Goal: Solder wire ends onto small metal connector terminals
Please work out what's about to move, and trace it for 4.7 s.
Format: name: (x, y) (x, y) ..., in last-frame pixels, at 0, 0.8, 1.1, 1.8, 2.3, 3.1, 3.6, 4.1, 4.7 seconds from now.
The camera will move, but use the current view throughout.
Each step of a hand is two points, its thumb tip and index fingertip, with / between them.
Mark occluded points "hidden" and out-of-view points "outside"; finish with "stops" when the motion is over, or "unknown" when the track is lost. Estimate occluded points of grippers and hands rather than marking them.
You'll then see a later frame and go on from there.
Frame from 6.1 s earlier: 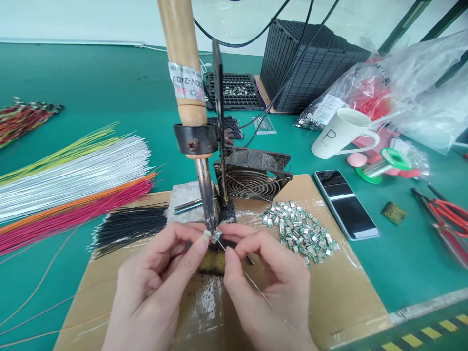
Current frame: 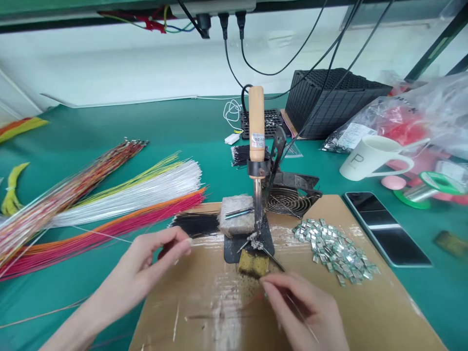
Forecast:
small metal connector with green board: hidden hidden (257, 289) (268, 288) (269, 288) (269, 293) (268, 289) (266, 285) (274, 271)
silver solder wire: hidden hidden (296, 304) (304, 306) (305, 307) (307, 304) (305, 299) (304, 298) (317, 300)
single white wire: (113, 237) (148, 255) (151, 260) (169, 264) (171, 264) (171, 264) (172, 264) (172, 264) (176, 262)
single orange wire: hidden (138, 280) (142, 284) (162, 279) (165, 277) (166, 277) (171, 274) (168, 273) (169, 282)
single red wire: hidden hidden (142, 328) (158, 312) (161, 309) (162, 309) (168, 308) (163, 300) (167, 300)
small white plastic connector housing: hidden hidden hidden hidden hidden hidden hidden (247, 304) (257, 270)
left hand: (191, 243)/(183, 260) (229, 283)/(223, 298) (233, 266)/(227, 284) (258, 279)/(254, 288) (255, 282)/(252, 289) (255, 279)/(251, 290) unknown

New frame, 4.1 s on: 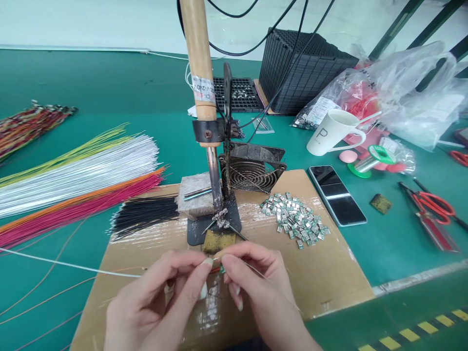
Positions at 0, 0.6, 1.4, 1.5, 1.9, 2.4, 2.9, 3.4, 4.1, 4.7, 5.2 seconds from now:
small metal connector with green board: (222, 269) (234, 252) (231, 247) (230, 246) (224, 235) (223, 226) (222, 220) (222, 217) stops
silver solder wire: (260, 274) (273, 273) (254, 246) (254, 250) (252, 278) (254, 261) (252, 256) stops
single white wire: (91, 269) (107, 263) (115, 264) (115, 263) (121, 257) (123, 249) (123, 245) (124, 242) (123, 239) stops
single orange wire: (77, 284) (85, 292) (101, 275) (101, 273) (108, 265) (114, 259) (116, 257) stops
single red wire: (66, 322) (74, 319) (85, 316) (86, 315) (94, 300) (102, 290) (113, 281) (115, 278) stops
small white plastic connector housing: (203, 291) (219, 253) (221, 244) (220, 243) (217, 232) (215, 226) (215, 220) (213, 216) stops
left hand: (201, 262)/(198, 267) (212, 300)/(210, 310) (226, 252)/(223, 259) (226, 250)/(222, 256) (228, 228)/(220, 237) (228, 225)/(216, 230) (218, 225)/(209, 231) (214, 223)/(207, 228) (213, 220)/(206, 225) (222, 218)/(207, 222) (231, 215)/(212, 218)
right hand: (222, 258)/(218, 263) (235, 247)/(227, 251) (262, 250)/(250, 239) (261, 251)/(257, 263) (240, 260)/(240, 269) (237, 244)/(238, 252) (234, 237)/(237, 245) (234, 233)/(236, 240) stops

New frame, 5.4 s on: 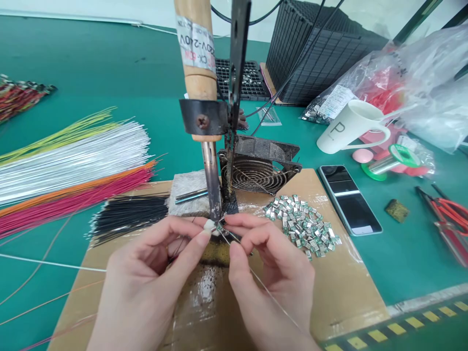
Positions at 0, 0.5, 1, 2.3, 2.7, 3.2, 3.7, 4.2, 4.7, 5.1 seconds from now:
single orange wire: (67, 293) (68, 293) (68, 292) (70, 293) (70, 292) (68, 293) (68, 293) (66, 294) (65, 295) (68, 281)

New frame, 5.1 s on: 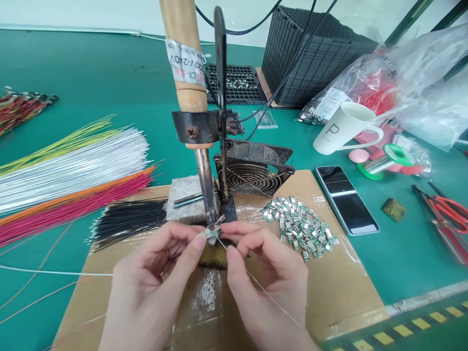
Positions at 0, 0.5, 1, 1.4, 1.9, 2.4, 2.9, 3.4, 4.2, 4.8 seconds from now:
single white wire: (83, 274) (90, 268) (89, 265) (90, 260) (89, 259) (88, 257) (86, 257) (87, 258) (85, 258) (83, 260)
single red wire: (64, 337) (66, 324) (69, 319) (71, 308) (70, 306) (68, 306) (65, 308) (67, 308) (65, 309) (61, 313)
left hand: (210, 237)/(202, 245) (225, 231)/(205, 229) (211, 240)/(205, 247) (211, 236)/(206, 243) (218, 232)/(204, 236) (205, 236)/(199, 241) (217, 230)/(204, 233) (208, 236)/(202, 241) (206, 235)/(199, 241) (212, 236)/(205, 240)

